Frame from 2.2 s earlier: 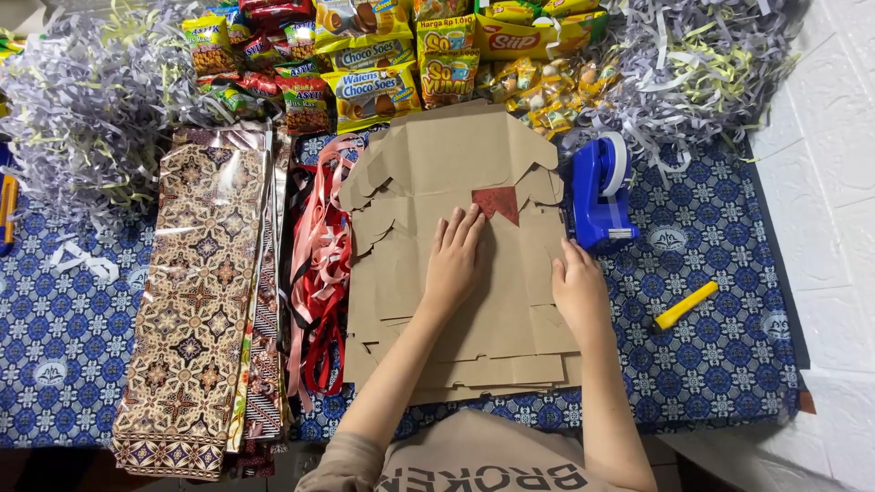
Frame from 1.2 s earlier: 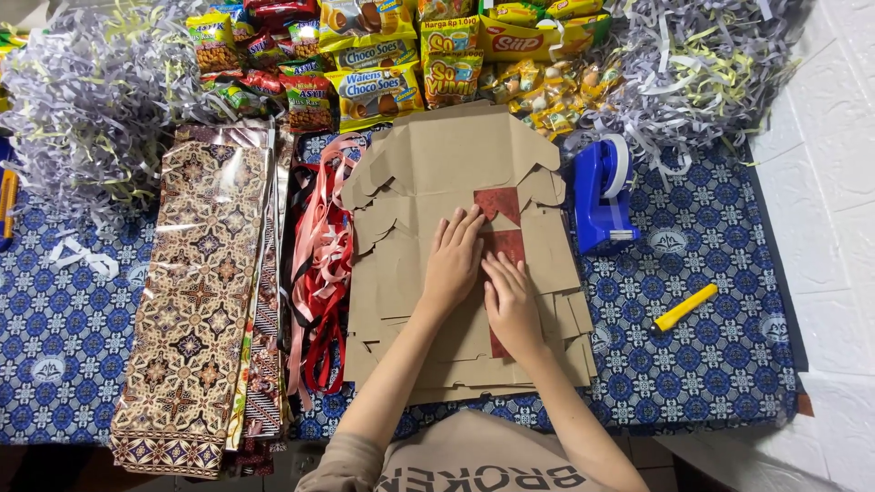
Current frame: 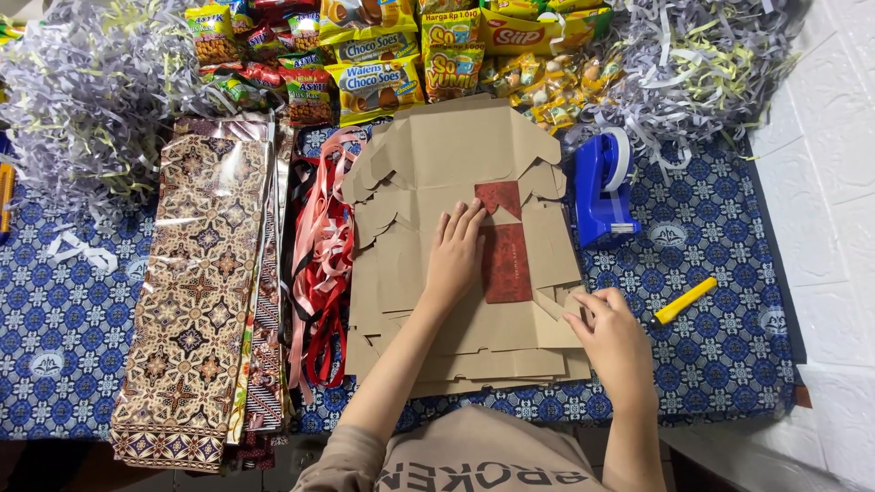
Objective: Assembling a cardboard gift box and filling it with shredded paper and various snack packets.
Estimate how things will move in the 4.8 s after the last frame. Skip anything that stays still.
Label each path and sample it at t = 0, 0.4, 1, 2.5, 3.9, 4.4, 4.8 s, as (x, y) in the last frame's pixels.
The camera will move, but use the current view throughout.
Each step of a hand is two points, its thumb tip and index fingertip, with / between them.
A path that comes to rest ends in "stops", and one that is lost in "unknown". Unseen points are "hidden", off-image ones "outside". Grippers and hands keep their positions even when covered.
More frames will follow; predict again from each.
left hand: (479, 236)/(483, 210) (480, 236)/(483, 211) (485, 239)/(486, 211) (393, 230)/(380, 210) (479, 250)/(462, 202) (467, 250)/(463, 207) (418, 258)/(430, 238)
right hand: (566, 316)/(577, 294) (553, 306)/(546, 305) (493, 294)/(495, 290) (484, 241)/(486, 214) (489, 242)/(487, 213) (486, 250)/(474, 236) (487, 246)/(460, 219)

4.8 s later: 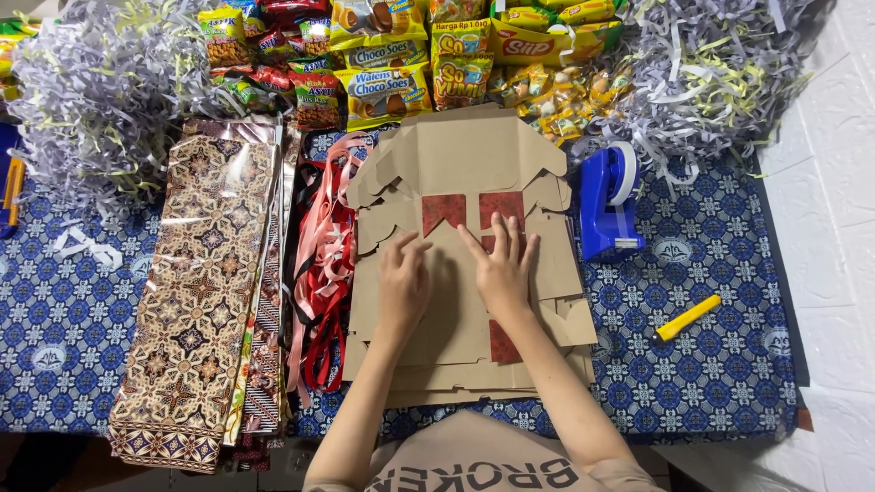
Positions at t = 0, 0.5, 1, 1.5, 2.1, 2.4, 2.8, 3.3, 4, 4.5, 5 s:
left hand: (417, 266)/(430, 246) (386, 305)/(386, 282) (441, 310)/(446, 280) (465, 319)/(468, 287) (417, 315)/(418, 291) (387, 327)/(395, 312) (403, 329)/(408, 312) (447, 305)/(449, 284) (479, 291)/(469, 254) stops

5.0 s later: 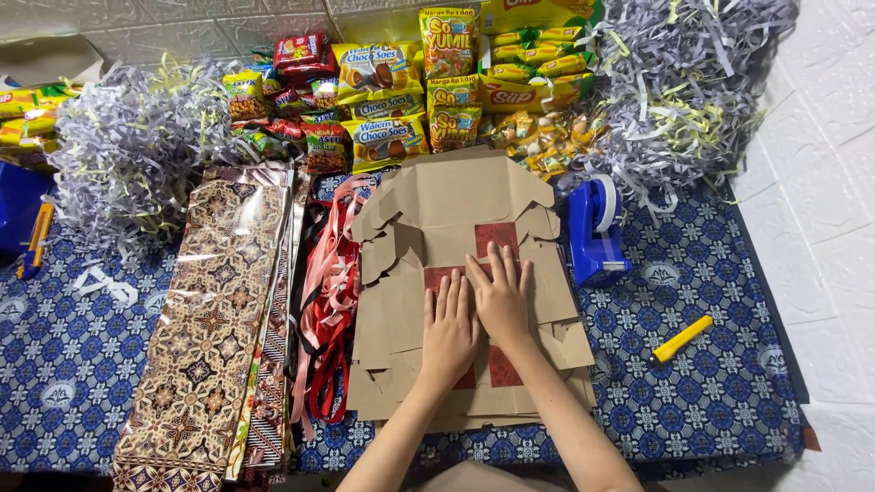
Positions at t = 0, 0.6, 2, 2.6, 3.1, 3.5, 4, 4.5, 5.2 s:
brown cardboard box blank with red flaps: (472, 276) (473, 274) (476, 296) stops
left hand: (477, 318)/(466, 280) (477, 285)/(462, 261) (489, 306)/(488, 273) (417, 301)/(399, 297) (460, 286)/(445, 253) (442, 261)/(417, 243) (458, 265)/(446, 234) stops
right hand: (484, 286)/(465, 258) (487, 283)/(478, 250) (507, 235)/(534, 202) (471, 246)/(489, 217) (453, 256)/(488, 216) (453, 258)/(488, 216) (460, 259)/(487, 215) stops

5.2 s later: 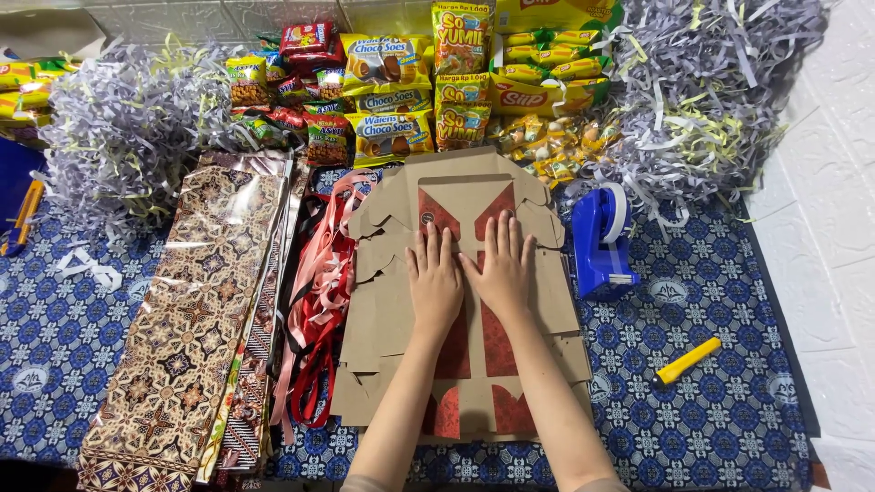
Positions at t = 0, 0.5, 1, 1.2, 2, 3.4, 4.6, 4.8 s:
left hand: (453, 262)/(447, 229) (461, 260)/(455, 229) (471, 262)/(477, 229) (474, 263)/(475, 230) (476, 268)/(473, 238) (476, 261)/(474, 231) (472, 261)/(482, 233) (471, 261)/(482, 233)
right hand: (459, 255)/(490, 220) (467, 255)/(489, 220) (490, 246)/(498, 217) (481, 237)/(503, 205) (444, 190)/(424, 168) (510, 205)/(486, 181) (498, 264)/(497, 238) (490, 286)/(494, 259)

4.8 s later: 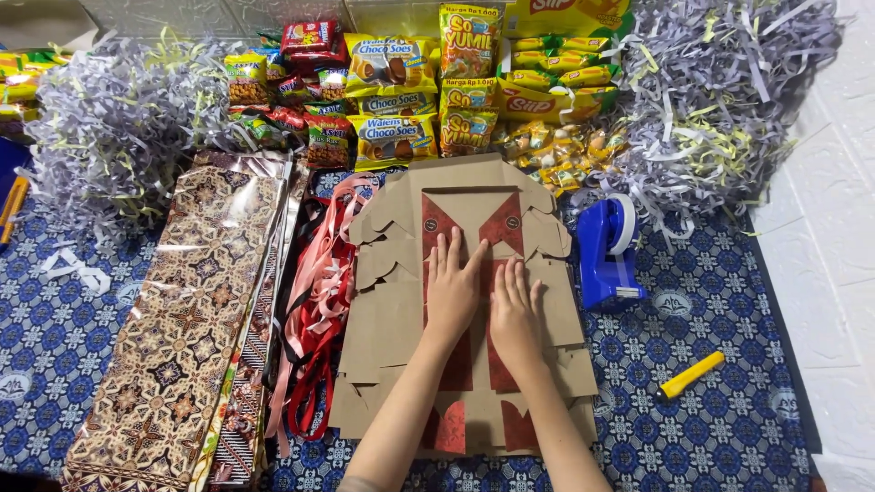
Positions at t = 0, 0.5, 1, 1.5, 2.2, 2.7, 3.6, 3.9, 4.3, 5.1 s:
brown cardboard box blank with red flaps: (479, 312) (469, 280) (472, 270) stops
left hand: (475, 270)/(487, 241) (442, 270)/(445, 247) (468, 287)/(464, 255) (469, 286)/(465, 257) (475, 250)/(446, 222) (471, 258)/(451, 230) (472, 276)/(460, 241) (472, 276)/(459, 242) (472, 277)/(458, 243) (473, 277)/(484, 249)
right hand: (494, 295)/(498, 268) (490, 259)/(496, 234) (482, 277)/(487, 248) (478, 309)/(480, 281) (480, 305)/(479, 276) (482, 306)/(479, 275) (481, 305)/(480, 276) (477, 326)/(476, 296) (538, 280)/(525, 264) (488, 273)/(493, 247)

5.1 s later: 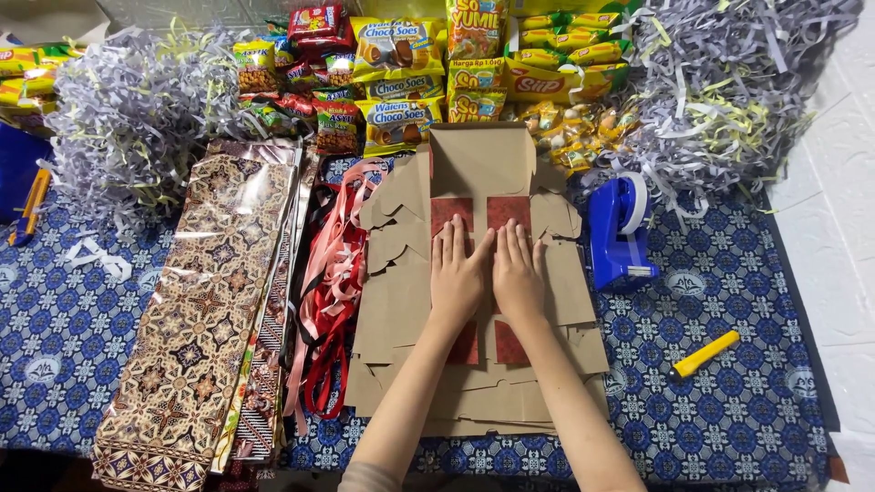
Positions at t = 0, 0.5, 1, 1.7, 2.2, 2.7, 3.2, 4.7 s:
brown cardboard box blank with red flaps: (481, 251) (482, 251) (481, 252) (481, 251) (482, 249) (484, 247) (492, 267) (481, 256)
left hand: (481, 260)/(493, 232) (488, 264)/(492, 234) (477, 261)/(488, 230) (476, 258)/(489, 235) (445, 213)/(430, 186) (454, 208)/(422, 172) (448, 201)/(429, 185) (476, 222)/(450, 191)
right hand: (497, 256)/(501, 231) (490, 298)/(488, 269) (486, 350)/(486, 316) (557, 266)/(538, 237) (515, 205)/(544, 171) (523, 194)/(540, 156) (547, 181)/(557, 173) (517, 177)/(521, 170)

